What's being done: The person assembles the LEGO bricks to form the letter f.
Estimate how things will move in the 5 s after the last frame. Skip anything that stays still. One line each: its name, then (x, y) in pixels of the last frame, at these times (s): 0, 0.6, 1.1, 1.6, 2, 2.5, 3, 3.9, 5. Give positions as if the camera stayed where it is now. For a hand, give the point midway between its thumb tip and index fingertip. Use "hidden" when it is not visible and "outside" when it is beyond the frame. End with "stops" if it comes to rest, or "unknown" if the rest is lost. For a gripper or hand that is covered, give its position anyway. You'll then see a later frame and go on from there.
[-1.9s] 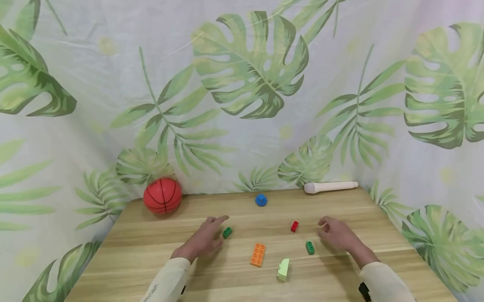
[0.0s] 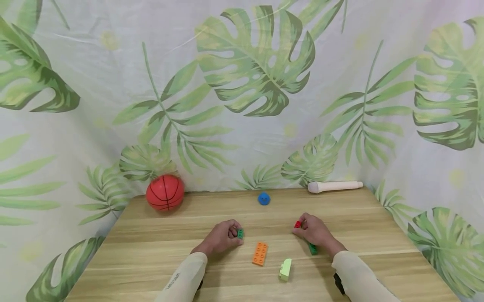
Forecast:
small red brick: (298, 224) (299, 226) (298, 226) (285, 222) (258, 219) (242, 228) (239, 231) stops
right hand: (287, 226) (289, 229) (287, 229) (274, 225) (248, 221) (232, 231) (229, 234) (232, 235) (233, 237)

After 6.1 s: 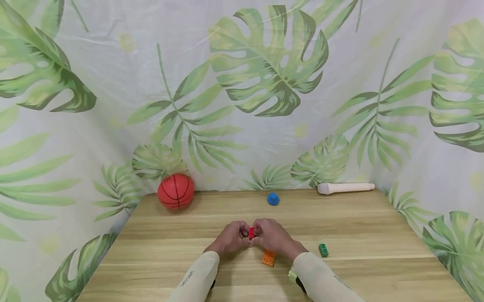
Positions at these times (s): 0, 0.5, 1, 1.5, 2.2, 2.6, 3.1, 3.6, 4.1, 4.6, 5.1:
flat orange brick: (268, 258) (268, 258) (269, 254) (268, 254) (267, 253) (267, 248) (261, 241) (258, 234) (255, 228) stops
right hand: (244, 235) (253, 248) (257, 255) (258, 253) (258, 254) (257, 248) (253, 239) (249, 234) (245, 229) stops

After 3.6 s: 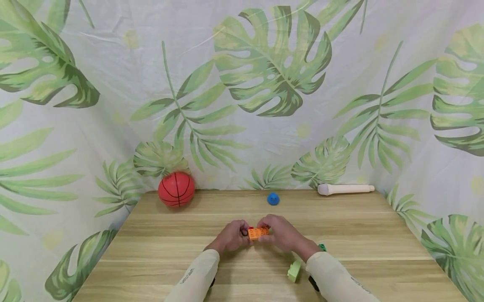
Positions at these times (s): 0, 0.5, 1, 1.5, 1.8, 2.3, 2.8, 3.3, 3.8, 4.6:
right hand: (249, 233) (245, 228) (244, 229) (244, 230) (244, 231) (245, 232) (245, 232) (244, 231) (244, 231) (273, 228)

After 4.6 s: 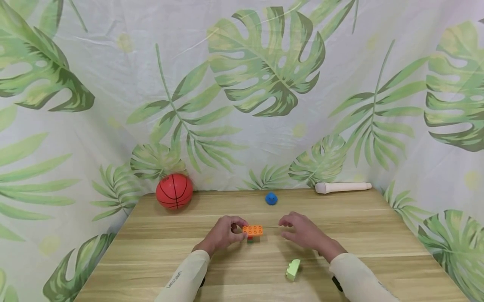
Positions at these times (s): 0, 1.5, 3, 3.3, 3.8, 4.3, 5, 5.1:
small dark green brick: hidden (320, 244) (251, 225) stops
right hand: (272, 228) (305, 246) (241, 227) (239, 228) (239, 230) (240, 229) (266, 246) (269, 254)

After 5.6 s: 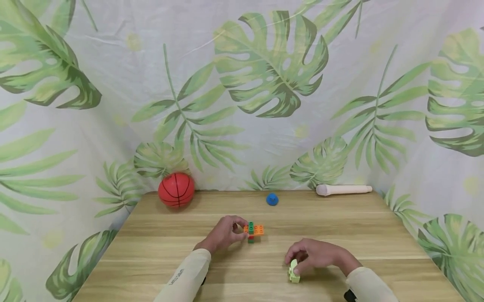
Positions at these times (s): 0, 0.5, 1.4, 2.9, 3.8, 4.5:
light green curved brick: (293, 271) (296, 272) (294, 268) (256, 223) (255, 224) (263, 220)
right hand: (281, 266) (289, 269) (281, 267) (242, 223) (248, 226) (257, 230)

